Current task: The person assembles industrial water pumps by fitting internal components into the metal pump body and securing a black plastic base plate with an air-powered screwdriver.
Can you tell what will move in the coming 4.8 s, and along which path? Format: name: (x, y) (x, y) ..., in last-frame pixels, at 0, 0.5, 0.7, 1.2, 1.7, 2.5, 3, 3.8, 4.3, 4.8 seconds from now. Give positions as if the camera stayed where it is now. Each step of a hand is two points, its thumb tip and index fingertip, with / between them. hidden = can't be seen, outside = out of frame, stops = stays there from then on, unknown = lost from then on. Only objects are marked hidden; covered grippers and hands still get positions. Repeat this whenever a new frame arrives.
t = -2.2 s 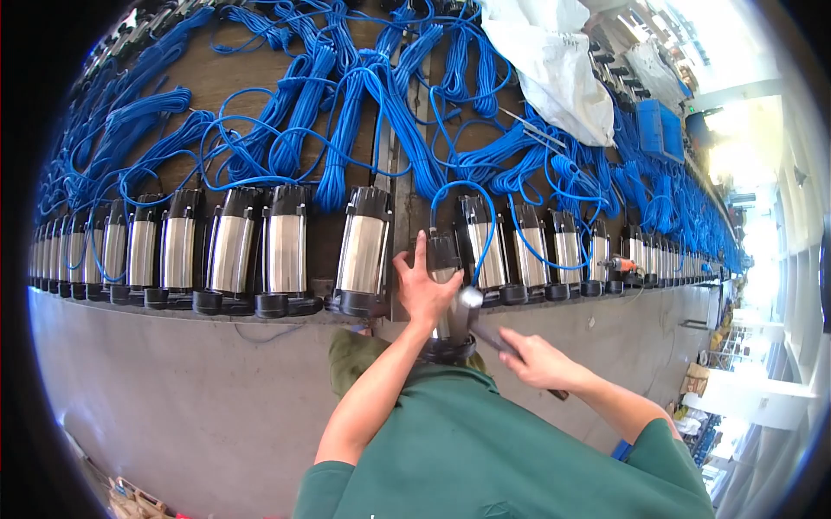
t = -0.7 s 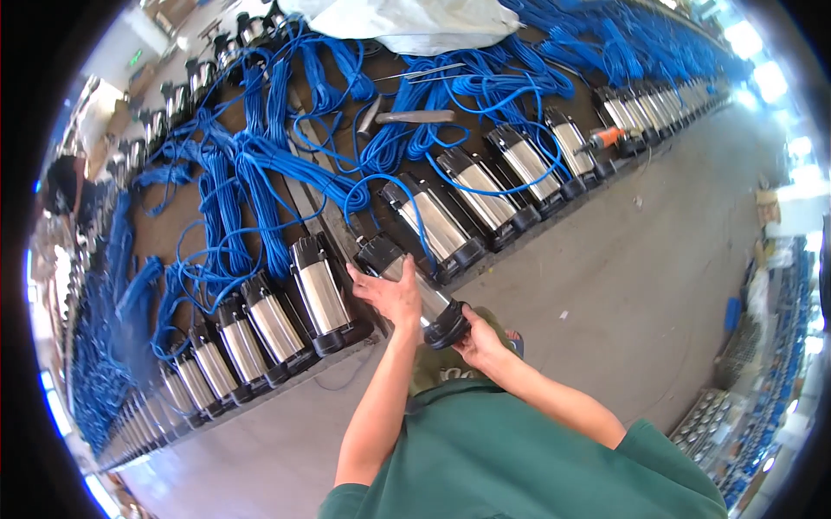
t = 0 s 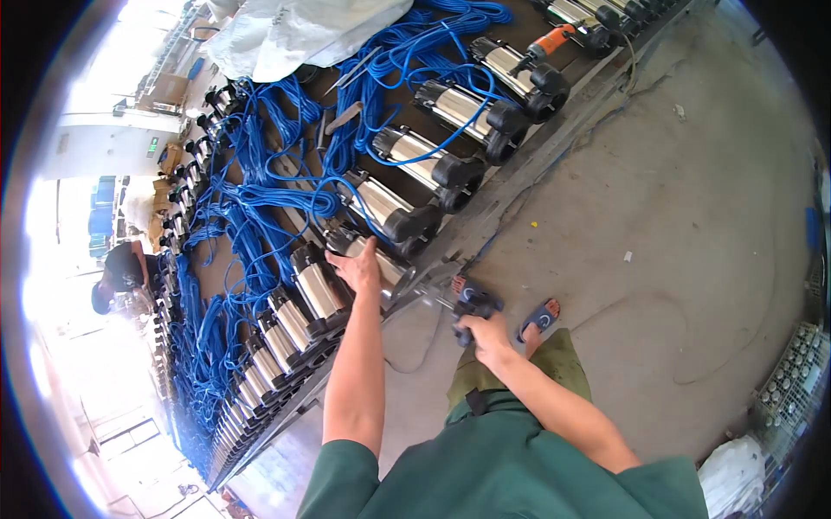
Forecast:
black pump base with rotor shaft: (473, 315) (622, 335) (633, 354) (643, 389) (613, 432) (590, 438) (598, 443) (581, 447) (579, 401) (629, 430)
left hand: (375, 239)/(326, 253) (364, 239)/(315, 260) (557, 313)/(547, 299) (625, 309)/(634, 343) (489, 448)/(533, 404) (515, 363)/(560, 387) (509, 441)/(538, 415) (509, 502)/(505, 438) (424, 344)/(497, 366) (568, 358)/(597, 377)
right hand: (459, 318)/(464, 312) (603, 335)/(611, 330) (638, 359)/(639, 339) (674, 405)/(680, 382) (603, 449)/(623, 453) (643, 457)/(677, 428) (613, 458)/(629, 441) (649, 414)/(654, 398) (721, 323)/(720, 333) (658, 456)/(667, 465)

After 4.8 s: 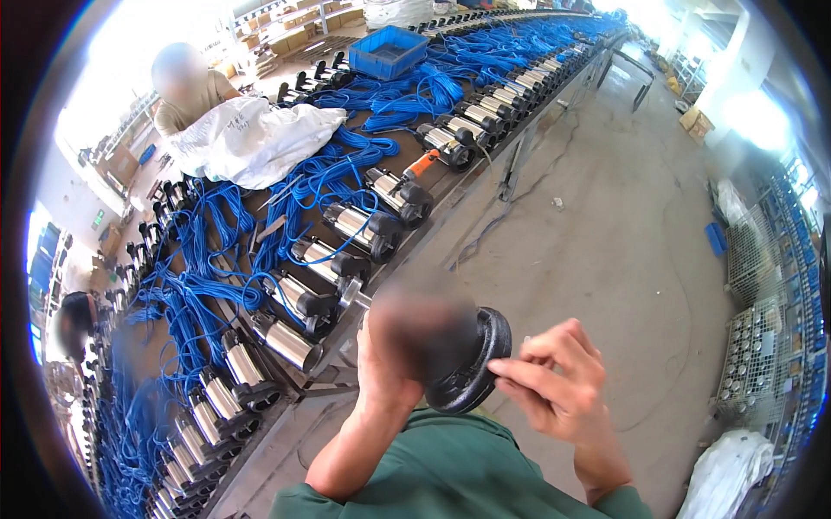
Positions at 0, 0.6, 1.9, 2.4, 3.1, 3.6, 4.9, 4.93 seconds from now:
black pump base with rotor shaft: (465, 358) (457, 365) (448, 356) (503, 341) (515, 365) (503, 382) (504, 375) (504, 375)
left hand: (386, 295)/(419, 320) (398, 301)/(425, 326) (389, 296)/(414, 319) (439, 258)/(473, 297) (458, 397)/(468, 378) (470, 389)/(468, 376) (455, 400)/(454, 390) (458, 399)/(454, 390)
right hand: (502, 372)/(502, 363) (526, 354)/(534, 351) (477, 383)/(502, 369) (485, 409)/(552, 293) (468, 421)/(561, 311) (462, 428)/(543, 343) (457, 427)/(547, 324) (458, 429)/(548, 323)

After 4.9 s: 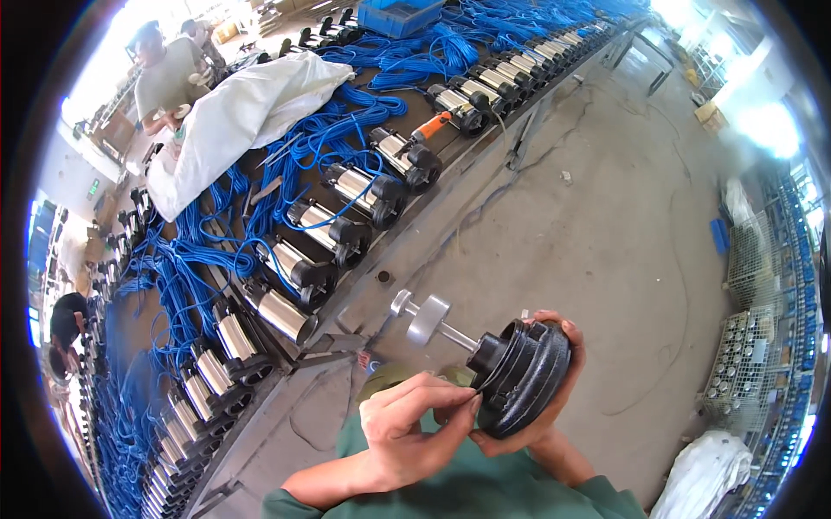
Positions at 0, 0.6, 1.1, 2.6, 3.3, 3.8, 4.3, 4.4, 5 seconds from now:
black pump base with rotor shaft: (519, 375) (515, 384) (507, 386) (489, 369) (479, 382) (471, 373) (496, 355) (496, 353) (489, 361)
left hand: (468, 399)/(465, 390) (472, 408)/(468, 396) (462, 407)/(460, 401) (448, 368)/(444, 354) (435, 390)/(435, 380) (434, 386)/(446, 369) (452, 362)/(454, 348) (452, 361)/(454, 345) (404, 326)/(400, 320)
right hand: (465, 428)/(571, 322) (471, 448)/(560, 322) (467, 441)/(547, 329) (549, 324)/(472, 325) (536, 338)/(477, 341) (514, 340)/(464, 342) (560, 316)/(483, 313) (560, 317)/(480, 315) (526, 335)/(432, 354)

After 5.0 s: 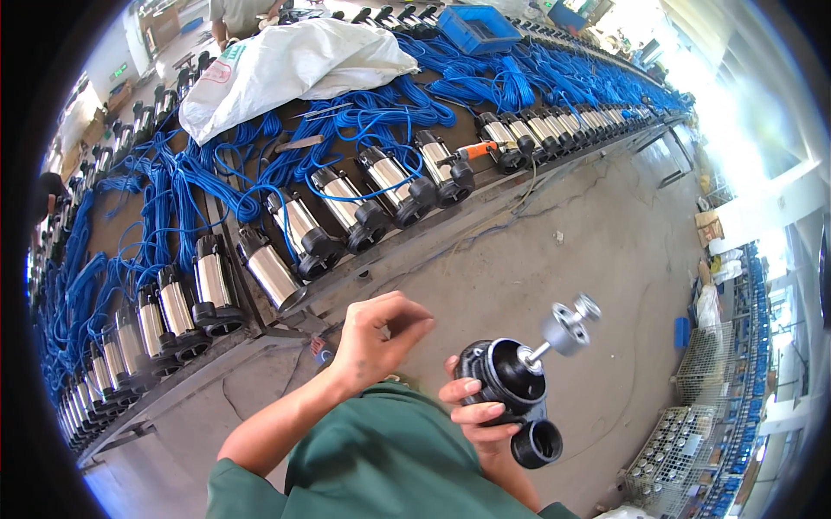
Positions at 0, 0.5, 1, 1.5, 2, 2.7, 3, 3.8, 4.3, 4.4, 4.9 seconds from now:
stainless steel pump body cylinder: (274, 278) (274, 278) (274, 278) (281, 283) (249, 271) (186, 214) (192, 217) (200, 219) (186, 233) (173, 232) (138, 232)
black pump base with rotor shaft: (506, 380) (512, 398) (390, 363) (346, 312) (335, 323) (269, 286) (279, 294) (252, 272) (224, 246) stops
black pump top cap with blue cable: (252, 243) (252, 243) (252, 243) (256, 250) (234, 225) (184, 175) (179, 179) (166, 189) (152, 204) (154, 202) (109, 197)
left hand: (430, 328)/(427, 321) (405, 365)/(403, 362) (420, 375)/(389, 325) (288, 265)/(246, 286) (236, 250)/(246, 258) (157, 202)/(205, 189) (163, 209)/(193, 195) (161, 214)/(189, 199) (155, 223)/(181, 210) (151, 230)/(178, 216) (105, 249)/(138, 198)
right hand: (538, 365)/(461, 362) (531, 382)/(482, 368) (449, 338)/(388, 331) (408, 295)/(318, 299) (351, 350)/(323, 344) (285, 301)/(258, 312) (288, 306)/(278, 318) (231, 253)/(238, 258) (211, 212)/(210, 203) (187, 232)/(182, 222) (161, 232)/(170, 225)

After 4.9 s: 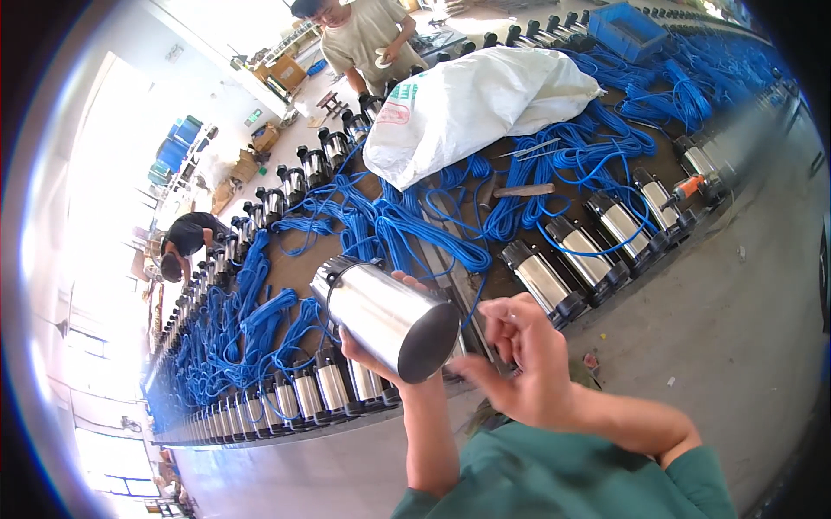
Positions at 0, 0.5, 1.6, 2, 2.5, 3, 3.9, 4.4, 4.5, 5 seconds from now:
hammer with wooden handle: (517, 191) (517, 191) (517, 191) (517, 191) (517, 191) (510, 191) (539, 208) (518, 217) (540, 213) (541, 191)
stainless steel pump body cylinder: (392, 323) (383, 337) (386, 351) (387, 356) (394, 372) (496, 353) (511, 287) (509, 281) (510, 284) (482, 289)
black pump top cap with blue cable: (332, 279) (312, 271) (314, 287) (311, 288) (338, 306) (477, 300) (478, 258) (472, 258) (471, 279) hidden
left hand: (338, 334)/(374, 276) (327, 368)/(361, 270) (331, 383)/(364, 285) (334, 388)/(366, 290) (340, 389)/(395, 309) (467, 348)/(519, 324) (491, 281)/(513, 266) (494, 279)/(516, 266) (493, 280)/(515, 268) (465, 302)/(483, 267)
right hand: (460, 350)/(471, 342) (434, 373)/(446, 384) (450, 392)/(438, 401) (450, 396)/(438, 403) (519, 327)/(517, 353) (531, 205)/(529, 190) (546, 225)/(544, 216) (536, 233)/(540, 224) (541, 234)/(542, 225) (540, 200)/(547, 192)

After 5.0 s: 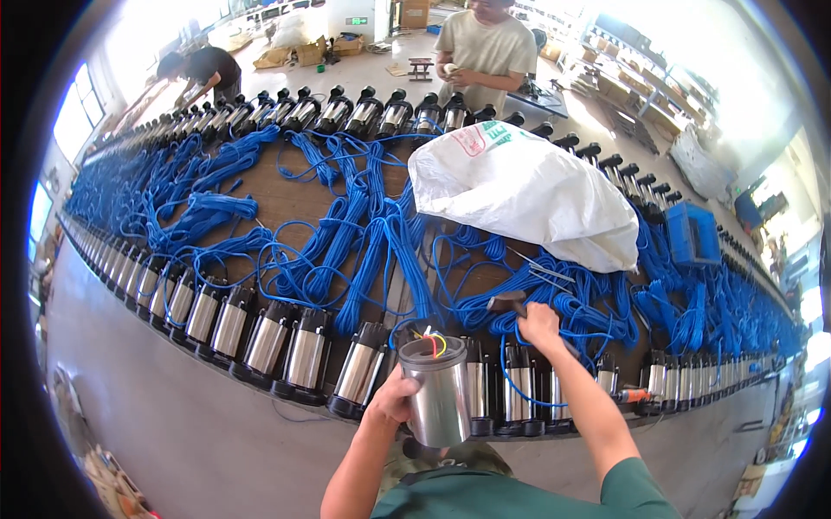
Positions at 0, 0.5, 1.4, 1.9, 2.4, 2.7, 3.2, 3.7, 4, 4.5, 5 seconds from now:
hammer with wooden handle: (527, 315) (542, 327) (535, 319) (548, 478) (526, 484) (523, 487) (534, 462) (571, 450) (563, 463) (643, 415) (522, 318)
stainless steel pump body cylinder: (436, 392) (440, 392) (412, 349) (448, 362) (464, 373) (468, 371) (463, 368) (465, 363) (466, 367) (441, 364) (414, 402)
left hand: (411, 385)/(442, 358) (432, 379)/(441, 339) (370, 324)/(410, 322) (409, 336)/(455, 335) (424, 346)/(468, 342) (430, 343)/(465, 341) (424, 338)/(464, 337) (425, 336)/(464, 330) (427, 338)/(460, 337) (410, 333)/(450, 339) (396, 392)/(421, 350)
right hand: (520, 319)/(529, 316) (440, 425)/(446, 371) (526, 323)/(540, 332) (570, 492)/(554, 477) (499, 452)/(506, 443) (479, 439)/(583, 447) (506, 462)/(570, 423) (531, 440)/(594, 411) (500, 447)/(563, 420) (691, 429)/(694, 421) (544, 308)/(541, 321)

